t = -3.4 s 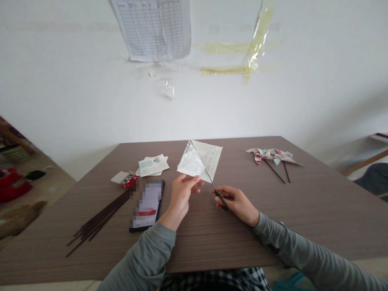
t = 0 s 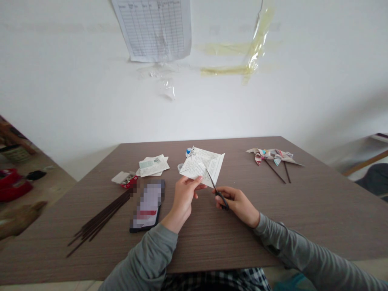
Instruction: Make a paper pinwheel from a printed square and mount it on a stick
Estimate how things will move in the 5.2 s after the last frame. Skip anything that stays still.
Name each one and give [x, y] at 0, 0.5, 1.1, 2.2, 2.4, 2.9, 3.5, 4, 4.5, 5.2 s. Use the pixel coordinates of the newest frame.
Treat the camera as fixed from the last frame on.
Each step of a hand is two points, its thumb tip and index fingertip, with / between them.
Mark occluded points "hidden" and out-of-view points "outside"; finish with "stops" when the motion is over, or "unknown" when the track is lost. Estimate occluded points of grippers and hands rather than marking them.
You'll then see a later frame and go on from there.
printed paper square: [203, 166] [203, 166] [202, 168] [201, 173] [203, 182] stops
black-handled scissors: [216, 190] [216, 189] [216, 190] [221, 194] [227, 186] [228, 186] [208, 182] [207, 182] [207, 182] [201, 188]
left hand: [204, 176]/[200, 177] [204, 177]/[200, 177] [203, 177]/[199, 178] [197, 179]/[194, 176] [197, 184]/[193, 176] [196, 194]/[195, 178] [196, 194]/[198, 189] [195, 193]/[197, 190] [196, 194]/[200, 188] [199, 198]/[202, 198]
right hand: [210, 198]/[210, 195] [209, 198]/[210, 196] [209, 198]/[210, 196] [216, 198]/[216, 196] [219, 192]/[220, 190] [221, 187]/[225, 184] [212, 182]/[210, 184] [215, 181]/[207, 181] [219, 183]/[214, 186] [210, 191]/[207, 195]

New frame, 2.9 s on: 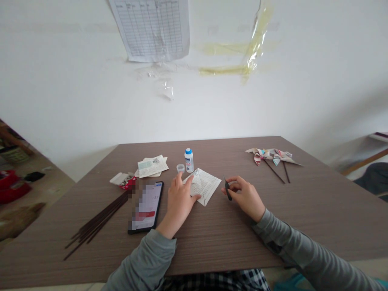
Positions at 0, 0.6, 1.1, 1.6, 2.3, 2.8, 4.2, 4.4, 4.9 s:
black-handled scissors: [227, 188] [208, 184] [206, 183] [206, 183] [199, 189] [198, 192] [171, 173] stops
left hand: [195, 195]/[193, 179] [195, 195]/[196, 190] [194, 195]/[196, 191] [194, 195]/[198, 189] [197, 199]/[201, 200] [190, 201]/[194, 205] [164, 179]/[164, 180] [164, 178]/[165, 179] [169, 177]/[171, 182]
right hand: [220, 188]/[223, 185] [210, 183]/[209, 185] [214, 182]/[206, 182] [218, 184]/[213, 187] [209, 192]/[206, 196] [209, 198]/[203, 188] stops

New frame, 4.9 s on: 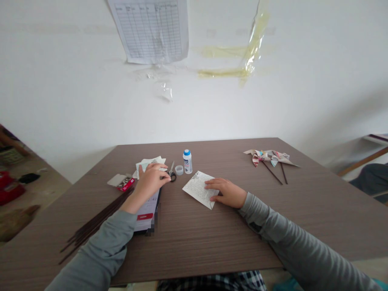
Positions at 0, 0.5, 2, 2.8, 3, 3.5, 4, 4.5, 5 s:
white glue bottle with blue top: [188, 162] [188, 162] [188, 162] [188, 162] [195, 158] [212, 165] [212, 165] [213, 165] [216, 167]
left hand: [167, 179]/[170, 184] [195, 195]/[200, 187] [186, 199]/[194, 188] [186, 199]/[193, 188] [187, 200]/[192, 188] [188, 200]/[193, 188] [188, 201]/[193, 187] [190, 200]/[194, 190] [192, 202]/[196, 190]
right hand: [209, 200]/[201, 191] [205, 201]/[198, 190] [190, 169]/[187, 158] [182, 166]/[185, 160] [189, 163]/[192, 158] [207, 168]/[209, 163] [214, 171]/[212, 162] [220, 171]/[205, 168] [217, 169]/[212, 161]

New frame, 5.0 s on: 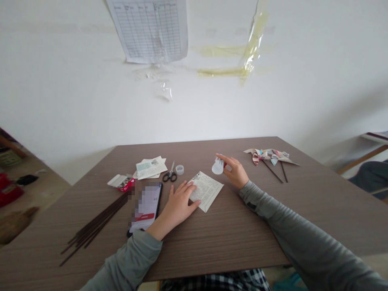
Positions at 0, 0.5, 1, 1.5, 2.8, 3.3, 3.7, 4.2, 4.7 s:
white glue bottle with blue top: [218, 165] [215, 170] [210, 176] [211, 176] [210, 177] [211, 177] [214, 172] [219, 168] [219, 165]
left hand: [195, 201]/[198, 188] [202, 205]/[201, 188] stops
right hand: [219, 167]/[213, 160] [207, 174]/[213, 174] [203, 181]/[210, 180] [204, 182]/[211, 181] [204, 183]/[211, 182] [205, 183]/[210, 182] [206, 179]/[214, 180] [216, 172]/[210, 159] unknown

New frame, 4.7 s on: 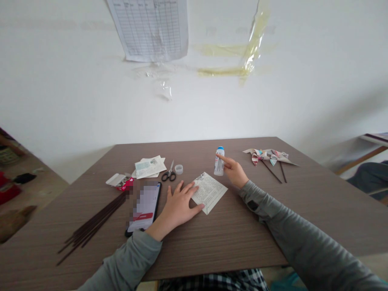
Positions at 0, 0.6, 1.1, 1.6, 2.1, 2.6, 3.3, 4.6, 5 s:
printed paper square: [207, 191] [207, 191] [205, 191] [203, 191] [198, 189] [196, 190] [196, 190] [203, 189] [203, 189]
white glue bottle with blue top: [218, 165] [218, 162] [218, 162] [216, 162] [197, 158] [187, 159] stops
left hand: [202, 205]/[200, 188] [203, 205]/[201, 188] [201, 206]/[199, 189] [197, 205]/[197, 189] [192, 202]/[191, 187] [189, 202]/[189, 187] [189, 202]/[189, 187] [197, 201]/[197, 187] [198, 201]/[197, 188]

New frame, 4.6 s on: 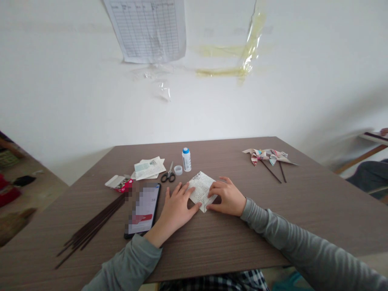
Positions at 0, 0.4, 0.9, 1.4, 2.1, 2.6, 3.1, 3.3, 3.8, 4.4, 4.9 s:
left hand: [196, 203]/[195, 189] [196, 203]/[195, 190] [193, 197]/[195, 190] [195, 199]/[193, 194] [194, 203]/[197, 189] [194, 203]/[202, 193] stops
right hand: [206, 207]/[207, 202] [209, 202]/[205, 199] [212, 198]/[207, 201] [207, 195]/[207, 198] [206, 192]/[204, 196] [208, 193]/[206, 198] [207, 195]/[206, 198] [206, 199]/[204, 197] stops

